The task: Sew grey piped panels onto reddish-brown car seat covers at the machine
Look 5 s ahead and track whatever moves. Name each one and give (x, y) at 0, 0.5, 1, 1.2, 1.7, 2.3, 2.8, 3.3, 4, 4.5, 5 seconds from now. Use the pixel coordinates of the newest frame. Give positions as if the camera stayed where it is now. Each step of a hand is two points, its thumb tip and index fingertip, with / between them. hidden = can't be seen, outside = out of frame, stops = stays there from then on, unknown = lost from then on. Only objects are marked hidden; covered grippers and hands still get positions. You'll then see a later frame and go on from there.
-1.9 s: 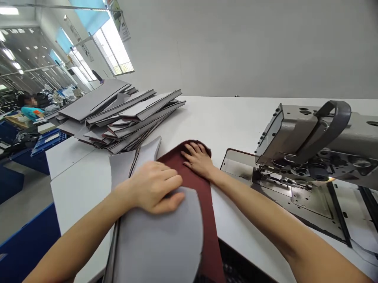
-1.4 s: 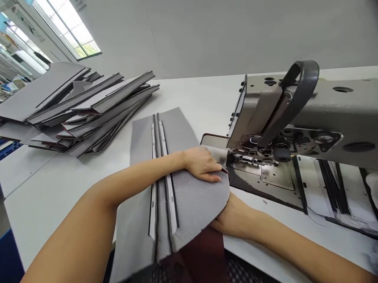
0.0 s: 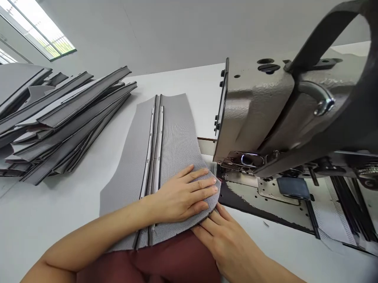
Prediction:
grey piped fabric panel: (155, 167) (158, 160) (156, 163) (156, 166) (160, 165) (160, 161) (160, 161) (158, 161) (164, 162) (166, 161) (164, 167)
reddish-brown seat cover with grey backing: (174, 261) (176, 243) (185, 234) (181, 236) (172, 246) (179, 256) (185, 258) (181, 262) (194, 260) (207, 257) (215, 266)
left hand: (206, 205)/(217, 190) (207, 200)/(218, 187) (207, 197)/(217, 188) (208, 196)/(219, 189) (207, 197)/(219, 188) (215, 188)/(221, 178) (217, 184)/(223, 175) (215, 223)/(223, 181) (198, 206)/(207, 196) (204, 201)/(207, 197) (216, 197)/(214, 197)
right hand: (201, 234)/(182, 220) (191, 228)/(183, 216) (194, 219)/(186, 214) (193, 221)/(187, 216) (195, 227)/(187, 214) (224, 221)/(190, 208) (231, 221)/(193, 207) (219, 222)/(196, 214) (226, 237)/(205, 226) (230, 235)/(212, 221) (216, 229)/(204, 212)

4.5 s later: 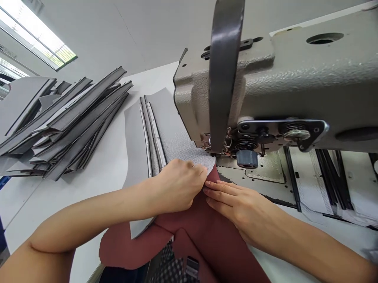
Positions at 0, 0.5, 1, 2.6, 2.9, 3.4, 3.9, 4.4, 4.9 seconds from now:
grey piped fabric panel: (157, 151) (156, 156) (157, 158) (163, 151) (164, 151) (160, 150) (162, 145) (162, 143) (158, 143)
reddish-brown seat cover with grey backing: (195, 230) (202, 237) (201, 237) (202, 237) (212, 188) (212, 187) (213, 176) (174, 99) (172, 100)
left hand: (192, 184)/(196, 181) (204, 180)/(203, 181) (193, 182)/(195, 180) (204, 169)/(208, 163) (198, 171)/(207, 173) (196, 172)/(205, 177) (198, 160)/(207, 163) (196, 160)/(212, 159) (197, 169)/(213, 169)
right hand: (217, 212)/(202, 201) (205, 208)/(195, 194) (202, 236)/(188, 213) (190, 213)/(185, 202) (191, 228)/(181, 206) (191, 223)/(180, 202) (195, 208)/(185, 199) (201, 215)/(187, 201) (218, 202)/(209, 212)

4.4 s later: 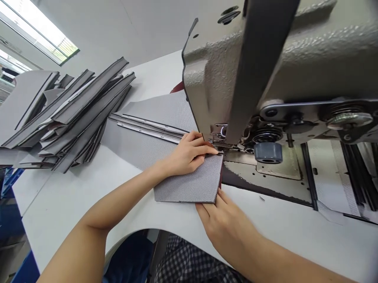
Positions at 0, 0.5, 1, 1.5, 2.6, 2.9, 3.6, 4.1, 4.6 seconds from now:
grey piped fabric panel: (165, 136) (161, 136) (161, 137) (160, 137) (158, 130) (164, 121) (162, 124) (162, 121) (165, 109)
reddish-brown seat cover with grey backing: (178, 88) (176, 89) (181, 84) (179, 84) (180, 80) (183, 73) (181, 73) (179, 73) (183, 63)
left hand: (202, 155)/(218, 154) (203, 163)/(219, 164) (205, 165)/(219, 164) (204, 163)/(220, 161) (201, 176)/(213, 175) (204, 161)/(214, 164) (210, 176)/(218, 176) (206, 171)/(218, 167) (202, 149)/(216, 153)
right hand: (207, 211)/(192, 196) (226, 198)/(216, 208) (239, 169)/(222, 157) (235, 162)/(221, 152) (193, 211)/(196, 190) (190, 197)/(198, 174) (188, 199)/(192, 181) (235, 174)/(219, 167) (236, 165)/(223, 157)

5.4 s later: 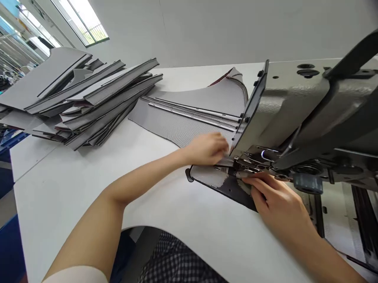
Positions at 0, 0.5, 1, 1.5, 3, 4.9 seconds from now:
grey piped fabric panel: (190, 112) (181, 127) (162, 182) (128, 156) (118, 191) (173, 160)
reddish-brown seat cover with grey backing: (222, 78) (194, 84) (195, 130) (217, 134) hidden outside
left hand: (220, 150)/(227, 154) (216, 136)/(209, 120) (198, 149)/(199, 141) (209, 139)/(211, 136) (201, 214)/(188, 212) unknown
right hand: (256, 185)/(243, 181) (260, 193)/(247, 186) (218, 194)/(229, 165) (212, 199)/(214, 173) (162, 229)/(153, 212) (369, 255)/(342, 244)

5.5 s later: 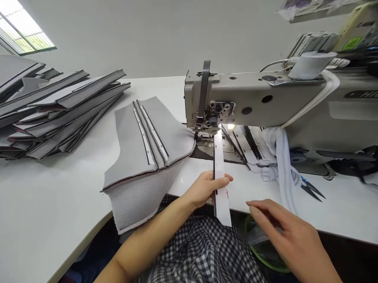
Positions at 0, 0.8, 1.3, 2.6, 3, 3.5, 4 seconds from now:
white plastic strip with black edge: (220, 177) (200, 200) (214, 203) (189, 185) (190, 186) (190, 184) (190, 182)
left hand: (237, 181)/(233, 182) (193, 246)/(188, 254) (192, 170)/(186, 158) (185, 156)/(185, 157) (187, 157)/(188, 160) (187, 158)/(190, 160) (189, 157)/(190, 158)
right hand: (246, 216)/(242, 210) (188, 214)/(187, 216) (214, 187)/(205, 184) (192, 167)/(186, 164) (191, 166)/(186, 163) (193, 164)/(187, 163) (193, 163)/(188, 164)

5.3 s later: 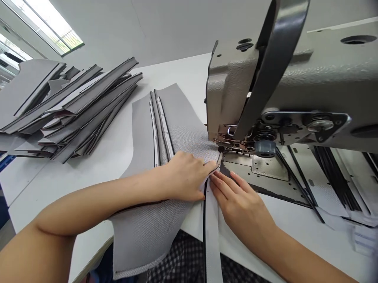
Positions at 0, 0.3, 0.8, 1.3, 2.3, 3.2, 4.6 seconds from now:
grey piped fabric panel: (164, 140) (163, 149) (166, 145) (166, 154) (171, 153) (168, 145) (173, 139)
reddish-brown seat cover with grey backing: (145, 236) (149, 250) (165, 241) (164, 252) (181, 234) hidden (214, 186)
white plastic strip with black edge: (212, 224) (208, 229) (207, 218) (208, 222) (211, 219) (218, 191) hidden
left hand: (204, 186)/(211, 170) (202, 186)/(211, 179) (210, 175)/(215, 168) (209, 186)/(215, 173) (209, 187)/(217, 181) (212, 190)/(216, 184) (210, 194)/(217, 169)
right hand: (221, 192)/(209, 183) (221, 201)/(206, 191) (226, 189)/(211, 178) (223, 205)/(208, 195) (222, 209)/(208, 199) (219, 212)/(208, 202) (221, 203)/(209, 191)

